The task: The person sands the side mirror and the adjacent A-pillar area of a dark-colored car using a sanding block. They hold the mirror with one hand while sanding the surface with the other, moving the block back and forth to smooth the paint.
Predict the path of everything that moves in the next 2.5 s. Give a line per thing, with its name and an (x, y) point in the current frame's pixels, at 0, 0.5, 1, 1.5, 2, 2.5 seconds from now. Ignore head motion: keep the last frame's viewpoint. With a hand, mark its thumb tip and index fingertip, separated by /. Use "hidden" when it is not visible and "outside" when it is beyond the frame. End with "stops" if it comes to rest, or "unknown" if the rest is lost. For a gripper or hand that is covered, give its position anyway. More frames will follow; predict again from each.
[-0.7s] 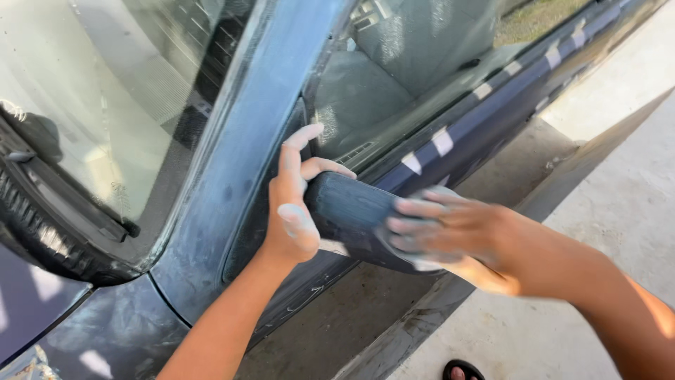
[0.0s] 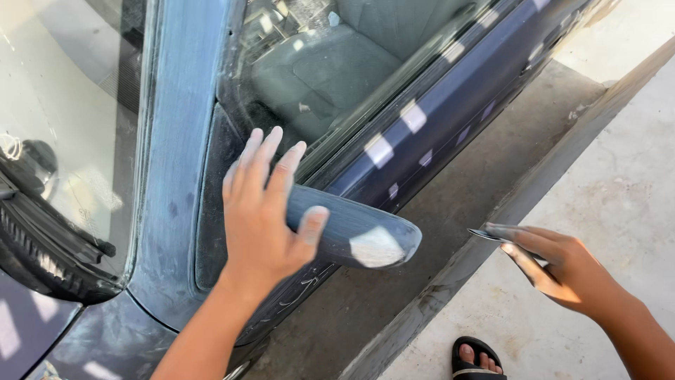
folded gray sandpaper: (504, 241) (511, 228) (462, 266) (486, 239) (386, 240) (390, 244)
left hand: (333, 225)/(311, 152) (395, 279)/(372, 200) (461, 367)/(455, 339) (319, 206)/(314, 171) (283, 207)/(296, 180) (268, 210)/(297, 184)
right hand: (510, 259)/(491, 241) (516, 236)/(513, 241) (469, 248)/(469, 261) (475, 251)/(476, 237) (402, 275)/(360, 252) (394, 264)/(363, 251)

